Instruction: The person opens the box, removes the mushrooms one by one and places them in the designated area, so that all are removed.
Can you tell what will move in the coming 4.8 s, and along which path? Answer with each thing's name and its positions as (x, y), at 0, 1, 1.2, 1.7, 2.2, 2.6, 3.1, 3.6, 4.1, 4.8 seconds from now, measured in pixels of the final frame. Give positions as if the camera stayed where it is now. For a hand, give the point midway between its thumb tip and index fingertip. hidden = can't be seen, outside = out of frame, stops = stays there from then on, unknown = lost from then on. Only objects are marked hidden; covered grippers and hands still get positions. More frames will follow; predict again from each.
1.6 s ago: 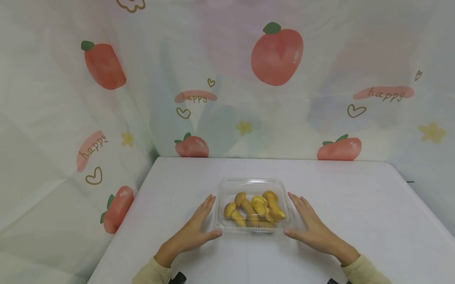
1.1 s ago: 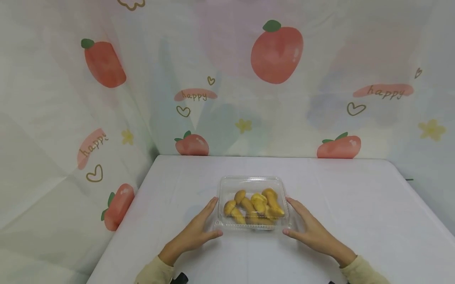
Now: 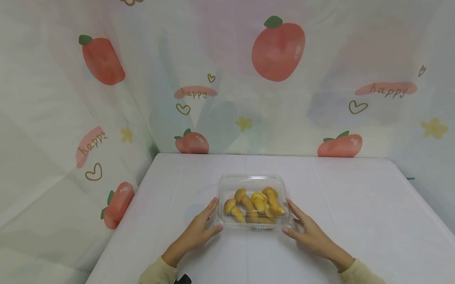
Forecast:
left hand: (229, 211) (229, 210) (229, 210) (229, 211) (229, 211) (230, 211) (229, 210) (228, 210) (228, 203) (226, 191)
right hand: (291, 212) (291, 212) (291, 212) (291, 212) (291, 212) (291, 211) (296, 212) (297, 210) (298, 204) (301, 191)

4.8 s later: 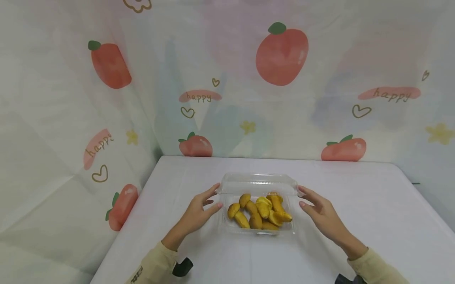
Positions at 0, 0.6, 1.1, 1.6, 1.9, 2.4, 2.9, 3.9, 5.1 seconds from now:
clear plastic clamshell box: (258, 204) (258, 204) (258, 200) (257, 197) (257, 196) (257, 194) (256, 194) (256, 199) (256, 201)
left hand: (230, 193) (228, 189) (228, 179) (231, 170) (231, 169) (231, 167) (233, 169) (233, 175) (228, 188)
right hand: (305, 194) (305, 190) (301, 179) (298, 173) (297, 169) (297, 168) (293, 168) (291, 174) (298, 176)

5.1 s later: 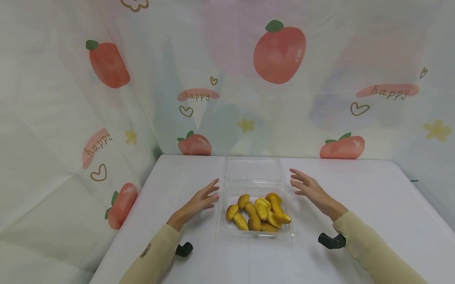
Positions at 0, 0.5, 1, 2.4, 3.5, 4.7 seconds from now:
left hand: (226, 187) (228, 196) (230, 202) stops
right hand: (296, 174) (297, 178) (296, 186) (289, 199) (287, 202) (286, 215)

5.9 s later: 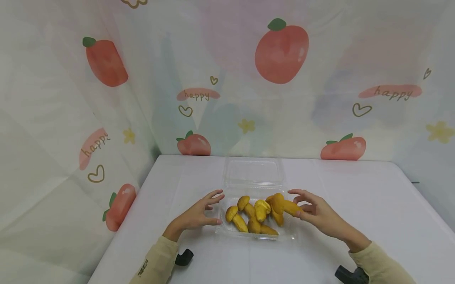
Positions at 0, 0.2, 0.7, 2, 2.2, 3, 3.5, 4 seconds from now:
yellow mushroom: (285, 206) (290, 200) (294, 198) (310, 192) (310, 194) (302, 195) stops
right hand: (298, 202) (300, 197) (303, 195) (320, 190) (319, 191) (311, 193) (311, 195) (316, 191)

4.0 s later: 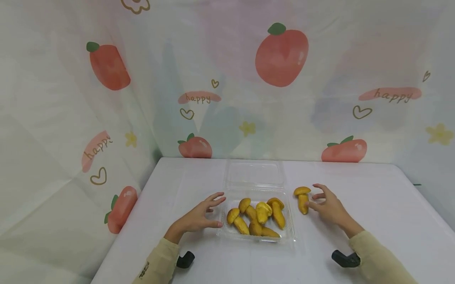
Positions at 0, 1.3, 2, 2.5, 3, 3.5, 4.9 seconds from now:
yellow mushroom: (263, 212) (263, 212) (263, 212) (263, 212) (262, 213) (264, 212) (269, 202)
right hand: (317, 193) (296, 194) (279, 205) (270, 212) (266, 218) (268, 213) (285, 197)

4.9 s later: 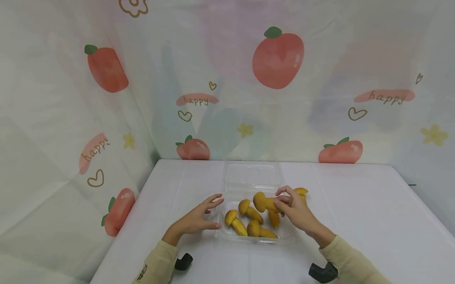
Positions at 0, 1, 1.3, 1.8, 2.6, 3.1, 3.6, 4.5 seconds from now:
yellow mushroom: (267, 203) (280, 199) (285, 198) (293, 195) (311, 194) (317, 196) (322, 198) (319, 202)
right hand: (282, 198) (287, 194) (292, 192) (300, 190) (319, 190) (327, 191) (330, 194) (327, 198)

